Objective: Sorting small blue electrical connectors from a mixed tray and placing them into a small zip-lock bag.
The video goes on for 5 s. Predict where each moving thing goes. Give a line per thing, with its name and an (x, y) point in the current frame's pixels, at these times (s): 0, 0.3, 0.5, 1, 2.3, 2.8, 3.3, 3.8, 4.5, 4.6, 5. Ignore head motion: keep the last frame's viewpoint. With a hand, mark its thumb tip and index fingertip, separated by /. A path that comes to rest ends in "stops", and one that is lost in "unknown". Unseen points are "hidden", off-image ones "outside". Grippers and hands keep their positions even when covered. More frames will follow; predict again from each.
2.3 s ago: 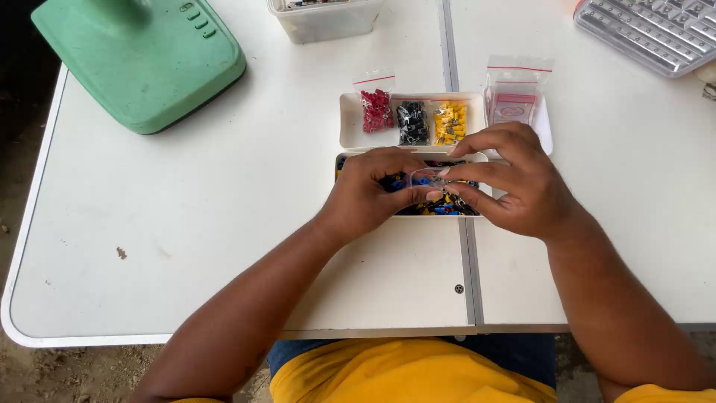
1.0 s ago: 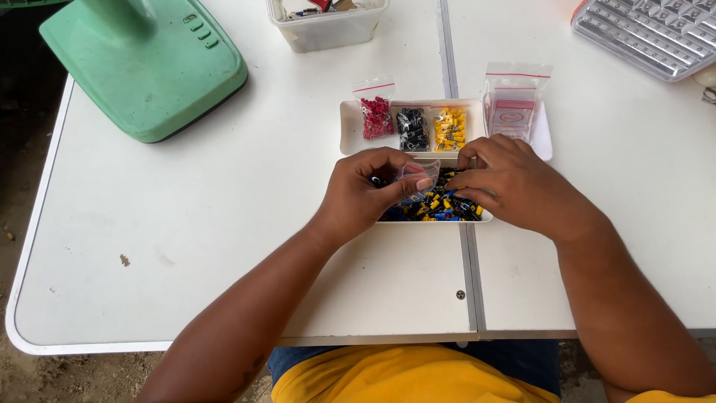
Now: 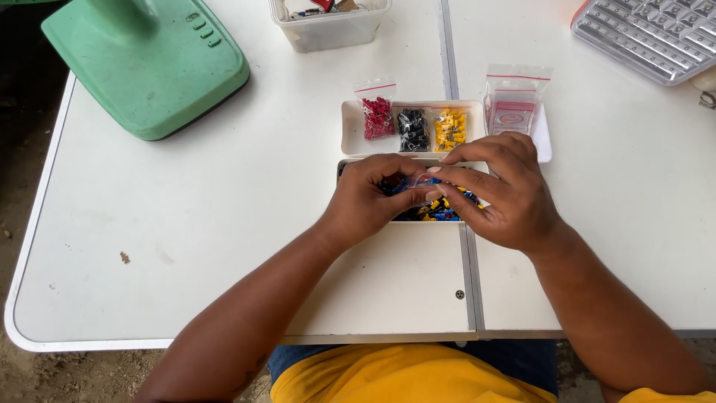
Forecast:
small zip-lock bag of blue connectors: (418, 187) (421, 186) (421, 186) (415, 183) (419, 179) (415, 184) (414, 180) stops
blue electrical connector: hidden hidden hidden hidden (458, 187) (421, 172) hidden hidden hidden hidden hidden
left hand: (434, 195)/(431, 174) (432, 196)/(429, 175) (431, 194)/(428, 173) (423, 181)/(421, 165) (427, 188)/(424, 158) (426, 188)/(424, 162) (421, 181)/(420, 152) stops
right hand: (441, 183)/(435, 174) (448, 180)/(440, 169) (448, 179)/(443, 170) (456, 175)/(450, 163) (463, 192)/(462, 184) (432, 176)/(431, 159) (453, 163)/(452, 160) (437, 196)/(428, 187) (440, 193)/(436, 185) (440, 195)/(436, 187) (448, 190)/(442, 178)

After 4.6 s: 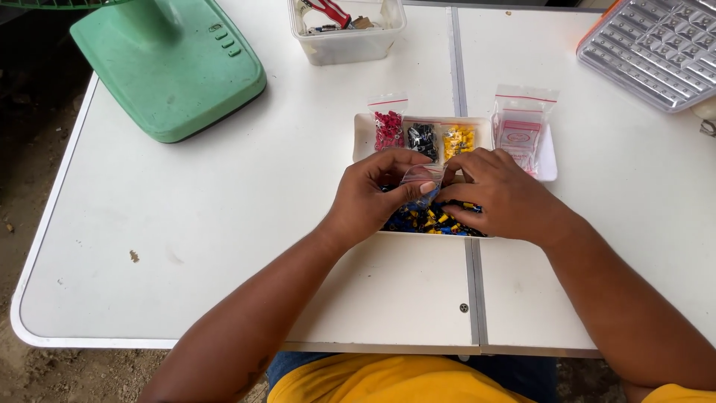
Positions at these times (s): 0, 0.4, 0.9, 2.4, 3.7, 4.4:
right hand: (447, 207)/(444, 198) (456, 201)/(450, 189) (468, 153)/(458, 150) (438, 170)/(424, 157) (430, 206)/(419, 194) (431, 206)/(422, 201)

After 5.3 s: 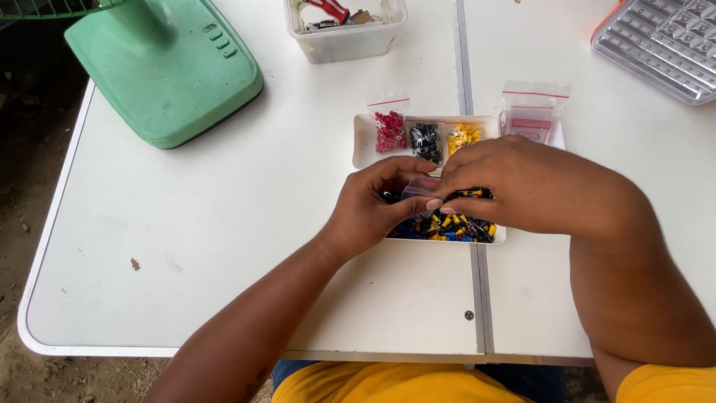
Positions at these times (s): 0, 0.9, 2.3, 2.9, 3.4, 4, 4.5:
left hand: (436, 205)/(433, 170) (436, 210)/(437, 174) (442, 217)/(429, 196) (442, 220)/(439, 188) (443, 224)/(441, 195) (442, 229)/(441, 196) (441, 218)/(439, 183)
right hand: (449, 206)/(430, 200) (437, 222)/(448, 230) (469, 190)/(457, 186) (451, 199)/(437, 198) (440, 198)/(432, 192) (438, 207)/(426, 200) (467, 175)/(462, 167)

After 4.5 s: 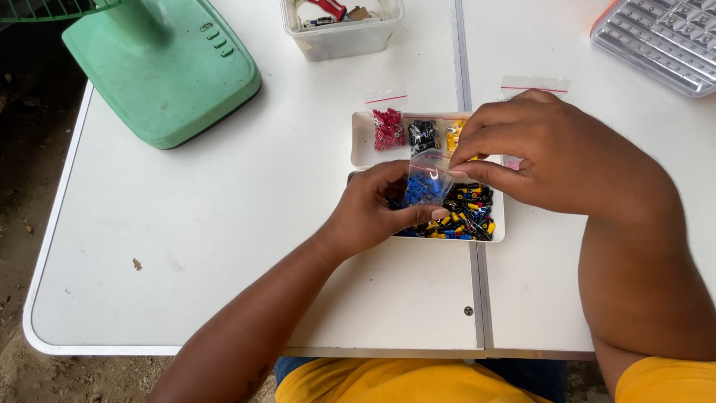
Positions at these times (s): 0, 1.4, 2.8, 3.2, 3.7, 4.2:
small zip-lock bag of blue connectors: (426, 182) (397, 127) (408, 155) (412, 152) (405, 142) (408, 147)
blue electrical connector: hidden (413, 209) (416, 144) hidden hidden hidden
left hand: (440, 213)/(438, 177) (411, 137)/(405, 109) (421, 172)/(422, 147) (420, 167)/(423, 146) (414, 155)/(412, 120) (417, 160)/(418, 139)
right hand: (465, 169)/(460, 161) (420, 208)/(428, 208) (445, 153)/(433, 141) (465, 159)/(450, 137) (436, 225)/(427, 225) (457, 161)/(443, 147)

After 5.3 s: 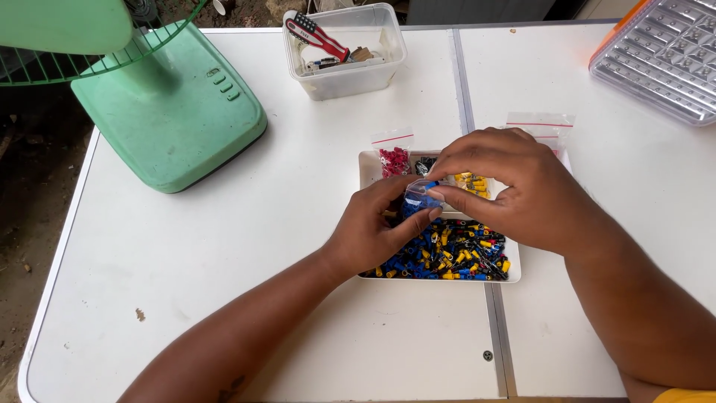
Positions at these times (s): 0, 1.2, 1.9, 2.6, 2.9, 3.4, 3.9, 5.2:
small zip-lock bag of blue connectors: (421, 201) (426, 207) (429, 204) (425, 210) (427, 208) (431, 204) (437, 198) (429, 186)
left hand: (433, 212)/(432, 184) (440, 223)/(439, 192) (439, 228)/(435, 200) (439, 228)/(436, 195) (440, 234)/(436, 193) (441, 232)/(436, 190) (437, 225)/(433, 194) (430, 210)/(424, 179)
right hand: (434, 192)/(428, 179) (448, 220)/(438, 198) (445, 210)/(445, 192) (459, 215)/(430, 211) (459, 211)/(432, 205) (461, 204)/(454, 200) (476, 191)/(485, 179) (453, 263)/(447, 256)

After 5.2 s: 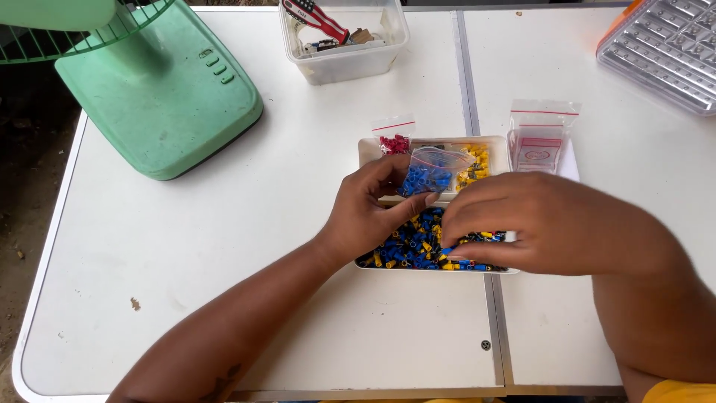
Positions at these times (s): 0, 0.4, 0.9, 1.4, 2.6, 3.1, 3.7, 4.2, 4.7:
blue electrical connector: (446, 251) (477, 160) (462, 160) (448, 160) (446, 171) (445, 171) (479, 159) (478, 153) (474, 148)
right hand: (455, 253)/(449, 246) (482, 165)/(487, 151) (463, 166)/(455, 155) (458, 168)/(438, 146) (458, 173)/(458, 168) (455, 178)/(449, 169) (481, 169)/(487, 153) (487, 168)/(489, 152) (479, 159)/(481, 149)

